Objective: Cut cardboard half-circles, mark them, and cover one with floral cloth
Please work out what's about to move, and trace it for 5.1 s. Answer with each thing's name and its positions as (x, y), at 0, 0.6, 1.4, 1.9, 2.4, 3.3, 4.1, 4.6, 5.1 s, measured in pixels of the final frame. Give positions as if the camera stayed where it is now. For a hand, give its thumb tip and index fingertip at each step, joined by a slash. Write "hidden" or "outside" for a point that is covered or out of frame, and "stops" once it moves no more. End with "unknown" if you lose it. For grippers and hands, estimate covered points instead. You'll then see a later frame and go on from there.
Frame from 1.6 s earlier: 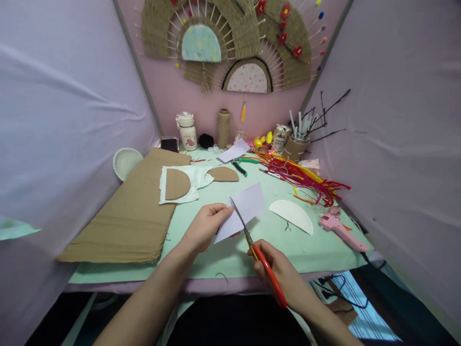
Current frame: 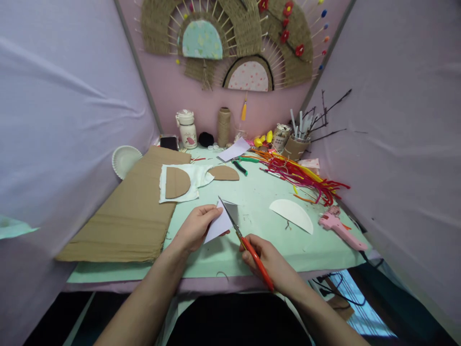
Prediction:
scissors with red and yellow handles: (243, 241) (231, 217) (256, 202) stops
lilac paper piece for a flower shape: (219, 222) (210, 209) (223, 193) (227, 191) (227, 190) (228, 191) stops
left hand: (228, 208)/(225, 218) (211, 197)/(212, 203) (218, 180)/(221, 183) (226, 187)/(225, 189) (225, 187)/(225, 189) (225, 189)/(223, 184) (229, 188)/(229, 186) stops
right hand: (234, 254)/(244, 254) (238, 227)/(244, 228) (230, 185)/(229, 191) (232, 185)/(233, 189) (233, 184)/(233, 187) (237, 186)/(235, 184) (233, 184)/(231, 184) stops

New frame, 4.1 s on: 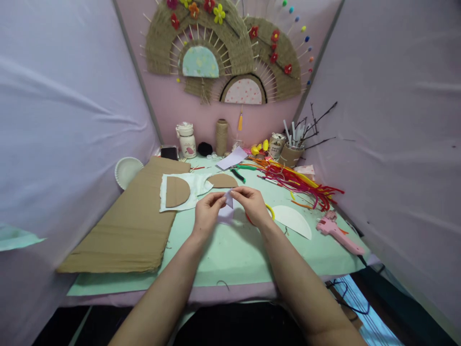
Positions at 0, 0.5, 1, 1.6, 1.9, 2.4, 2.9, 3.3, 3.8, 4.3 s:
lilac paper piece for a flower shape: (228, 199) (229, 200) (228, 199) (228, 200) (227, 196) (226, 196) (223, 196) (224, 201) (228, 206) (225, 213)
left hand: (228, 196)/(227, 194) (229, 196)/(227, 196) (227, 194)/(225, 195) (228, 195)/(227, 199) (224, 194)/(223, 200) (220, 197)/(220, 201) (212, 193)/(214, 202) (220, 198)/(221, 204) (223, 203)/(227, 208) (214, 204)/(217, 207)
right hand: (231, 192)/(229, 192) (232, 191)/(231, 193) (231, 191)/(231, 193) (232, 191)/(232, 195) (231, 190)/(232, 194) (231, 191)/(232, 196) (232, 191)/(231, 198) (228, 200)/(228, 203) (234, 205)/(234, 211) (238, 208)/(239, 214)

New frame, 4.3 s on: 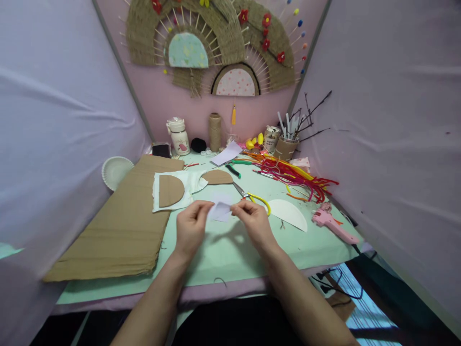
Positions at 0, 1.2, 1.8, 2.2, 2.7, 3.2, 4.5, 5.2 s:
scissors with red and yellow handles: (248, 197) (248, 200) (249, 229) (247, 230) (250, 232) (253, 235) (262, 238) (266, 239)
lilac paper piece for a flower shape: (220, 210) (208, 207) (208, 212) (213, 216) (216, 218) (217, 219) (220, 224) (223, 227)
left hand: (208, 202)/(211, 205) (207, 205)/(209, 206) (210, 210)/(211, 211) (215, 214)/(215, 214) (219, 215)/(219, 216) (220, 216)/(220, 217) (226, 222)/(224, 222) (229, 223)/(227, 224)
right hand: (233, 204)/(233, 211) (258, 208)/(261, 211) (251, 264)/(252, 229) (248, 260)/(249, 234) (250, 257)/(252, 239) (254, 255)/(258, 243) (263, 253)/(274, 253) (269, 251)/(289, 254)

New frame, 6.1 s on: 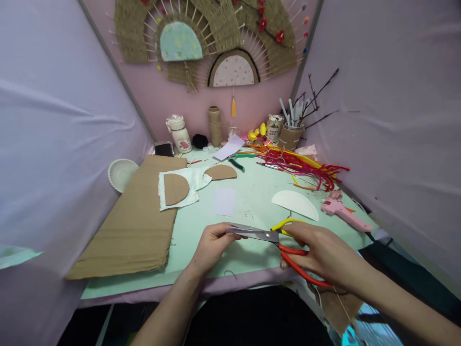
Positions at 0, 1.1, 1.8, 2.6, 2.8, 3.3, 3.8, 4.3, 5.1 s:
scissors with red and yellow handles: (276, 237) (278, 240) (278, 242) (276, 243) (277, 243) (279, 243) (277, 239) (284, 228) (276, 231)
lilac paper piece for a flower shape: (234, 229) (237, 231) (239, 235) (238, 235) (239, 236) (240, 235) (239, 232) (227, 220) (229, 224)
left hand: (240, 231)/(245, 237) (237, 233)/(242, 236) (240, 236)/(248, 238) (241, 237)/(245, 244) (242, 238)/(248, 243) (242, 237)/(250, 239) (241, 234)/(249, 237) (226, 213)/(228, 217) (229, 218)/(229, 221)
right hand: (281, 252)/(292, 248) (284, 252)/(299, 252) (283, 256)/(299, 254) (283, 255)/(297, 255) (284, 257)/(299, 255) (285, 256)/(301, 255) (285, 253)/(296, 251) (286, 248)/(289, 240) (279, 252)/(280, 237)

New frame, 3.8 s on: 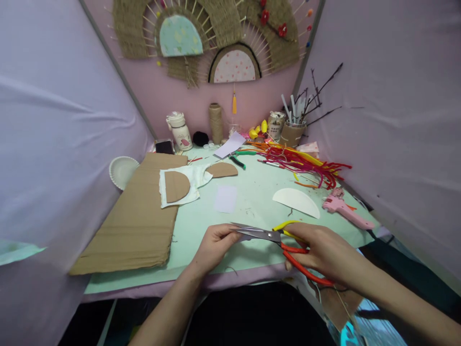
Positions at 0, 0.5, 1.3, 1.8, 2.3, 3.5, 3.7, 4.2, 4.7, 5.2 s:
scissors with red and yellow handles: (277, 236) (285, 225) (277, 229) (273, 230) (264, 233) (263, 236) (265, 237) (274, 240) (278, 244) (280, 249)
lilac paper piece for a flower shape: (240, 229) (228, 217) (230, 221) (233, 222) (237, 226) (242, 227) (242, 228) (242, 230) (240, 234) (237, 238)
left hand: (242, 231)/(250, 234) (227, 211)/(228, 215) (230, 215)/(230, 218) (235, 218)/(232, 221) (241, 221)/(238, 221) (243, 224)/(237, 226) (244, 225)/(236, 227) (245, 226)/(238, 231) (244, 230)/(239, 233) (244, 237)/(239, 237)
right hand: (286, 250)/(296, 248) (287, 245)/(290, 237) (279, 248)/(281, 234) (277, 251)/(275, 233) (266, 254)/(264, 233) (260, 260)/(265, 250) (263, 260)/(265, 251) (279, 263)/(278, 257) (285, 265)/(283, 264) (294, 267)/(292, 272)

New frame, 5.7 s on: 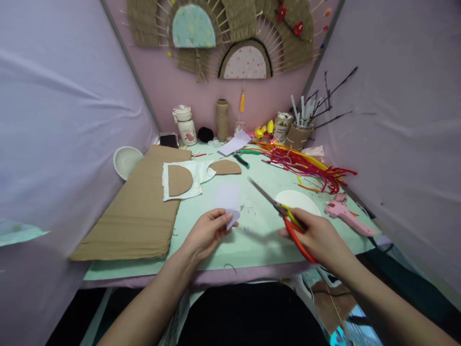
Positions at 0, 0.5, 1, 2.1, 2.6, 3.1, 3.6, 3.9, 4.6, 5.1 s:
scissors with red and yellow handles: (283, 211) (254, 182) stops
lilac paper piece for a flower shape: (232, 218) (230, 192) (232, 194) (234, 192) (234, 195) (231, 196) (233, 199) (234, 199) (226, 195) (228, 195)
left hand: (235, 213)/(232, 215) (229, 188)/(230, 189) (231, 189)/(231, 192) (238, 195)/(235, 185) (233, 194)/(234, 190) (232, 197)/(230, 184) (233, 194)/(229, 193) (236, 196)/(231, 193) (228, 191)/(223, 191) (228, 193)/(222, 193)
right hand: (278, 223)/(286, 228) (258, 189)/(260, 186) (236, 198)/(235, 195) (240, 194)/(238, 198) (242, 192)/(242, 196) (238, 195)/(241, 190) (240, 194)/(242, 192) (241, 194)/(243, 191) (233, 204)/(235, 202) (235, 199)/(236, 200)

